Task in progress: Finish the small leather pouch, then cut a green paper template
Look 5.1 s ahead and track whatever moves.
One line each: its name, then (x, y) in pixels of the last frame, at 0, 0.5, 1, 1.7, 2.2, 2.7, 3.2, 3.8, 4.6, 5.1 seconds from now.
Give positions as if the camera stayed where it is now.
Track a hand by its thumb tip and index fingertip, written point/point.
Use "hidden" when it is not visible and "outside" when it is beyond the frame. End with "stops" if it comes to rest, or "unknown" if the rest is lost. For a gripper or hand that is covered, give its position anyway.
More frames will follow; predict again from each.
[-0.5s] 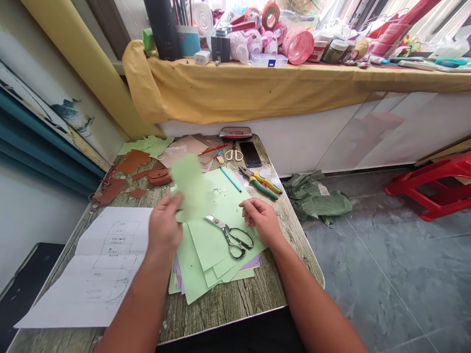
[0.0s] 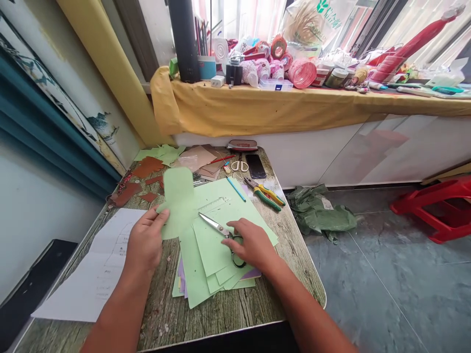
green paper template: (179, 204) (205, 235) (221, 253) (216, 259) stops
black-handled scissors: (227, 235) (231, 241) (247, 223) stops
steel ruler: (208, 204) (208, 204) (208, 204) (215, 199) (218, 200) (217, 196) (201, 140) (219, 147) hidden hidden
left hand: (172, 207)/(170, 203) (199, 232)/(201, 226) (205, 243)/(212, 235) (208, 214)/(207, 207) (210, 210)/(207, 209) (207, 203)/(206, 208) (188, 144)/(193, 142) (208, 152)/(214, 150) (215, 163)/(219, 154) (206, 154)/(208, 153)
right hand: (225, 240)/(226, 228) (231, 241)/(233, 234) (247, 224)/(250, 220) (248, 218)/(247, 215) stops

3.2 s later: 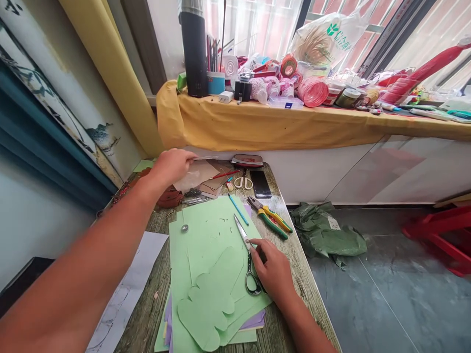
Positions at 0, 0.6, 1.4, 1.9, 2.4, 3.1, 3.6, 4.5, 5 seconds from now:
steel ruler: (205, 157) (223, 162) hidden hidden hidden hidden hidden hidden hidden
small clear bag of hardware: (185, 182) (185, 182) (185, 182) (185, 182) (185, 182) (188, 182) (175, 189) (161, 212) (161, 212)
bunch of brown leather scraps: (123, 209) (123, 209) (123, 209) (123, 209) (123, 209) (123, 209) (123, 209) (120, 203) (131, 198)
left hand: (190, 160)/(197, 158) (212, 166)/(218, 164) (218, 178)/(223, 168) (209, 169)/(211, 167) unknown

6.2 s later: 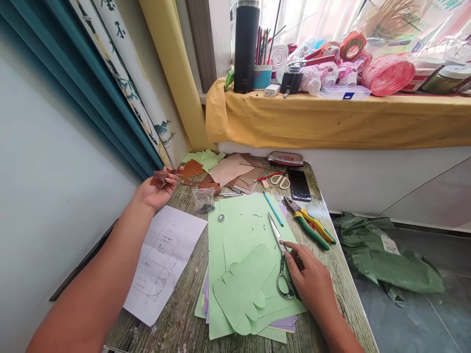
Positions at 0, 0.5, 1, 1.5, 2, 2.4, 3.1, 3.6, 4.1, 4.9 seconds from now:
bunch of brown leather scraps: (166, 178) (191, 180) (185, 170) (222, 182) (263, 196) (244, 197) (176, 176) hidden hidden hidden
left hand: (171, 170)/(166, 169) (200, 183)/(192, 181) (194, 157)/(192, 168) (365, 222)/(338, 233) (257, 181)/(267, 179) (236, 187)/(243, 177) (186, 171)/(184, 171) (195, 178)/(197, 176) (210, 176)/(205, 175) (192, 181)/(189, 181)

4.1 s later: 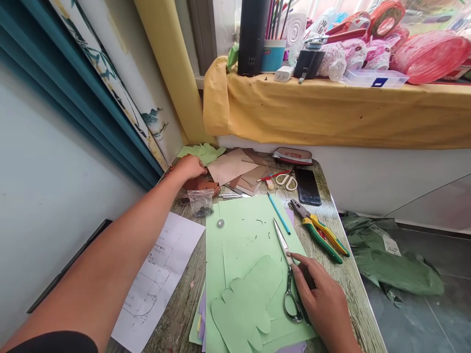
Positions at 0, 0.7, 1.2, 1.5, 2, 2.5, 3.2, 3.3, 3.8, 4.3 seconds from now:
small brown leather pouch: (208, 187) (208, 187) (207, 189) (206, 189) (206, 187) (229, 183) (265, 178) (282, 176) (286, 167) (282, 167)
left hand: (208, 174)/(203, 173) (188, 180)/(184, 180) (209, 191)/(208, 186) (206, 188)/(204, 184) (208, 191)/(205, 180) unknown

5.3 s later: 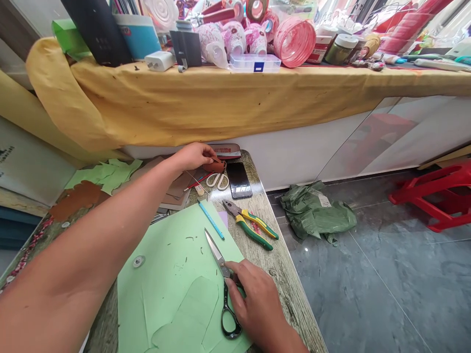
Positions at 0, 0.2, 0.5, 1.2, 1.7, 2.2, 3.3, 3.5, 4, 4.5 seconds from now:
small brown leather pouch: (213, 166) (212, 167) (213, 169) (215, 166) (217, 168) (220, 164) stops
left hand: (215, 163)/(217, 160) (215, 163)/(217, 160) (217, 167)/(217, 162) (217, 168)/(221, 159) (221, 163)/(221, 159) (222, 159)/(221, 156) (221, 165)/(224, 155) (220, 161)/(224, 152) (225, 170)/(228, 152) (220, 168)/(230, 150)

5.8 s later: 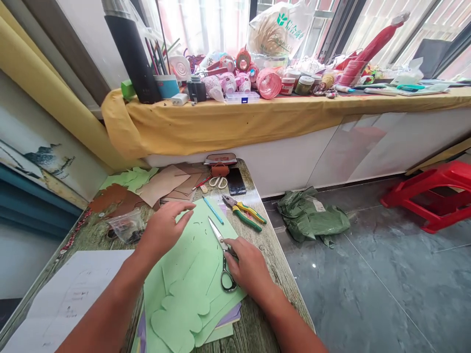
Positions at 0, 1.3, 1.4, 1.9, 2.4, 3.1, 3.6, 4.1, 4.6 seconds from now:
green paper template: (183, 304) (183, 304) (183, 304) (183, 304) (183, 304) (183, 304) (183, 304) (183, 304) (197, 297)
left hand: (192, 210)/(199, 208) (188, 186)/(189, 187) (193, 189)/(193, 191) (207, 183)/(208, 181) (213, 172)/(213, 171) (216, 172)/(214, 173) (212, 172)/(210, 169) (196, 240)/(198, 236) (176, 275)/(183, 275)

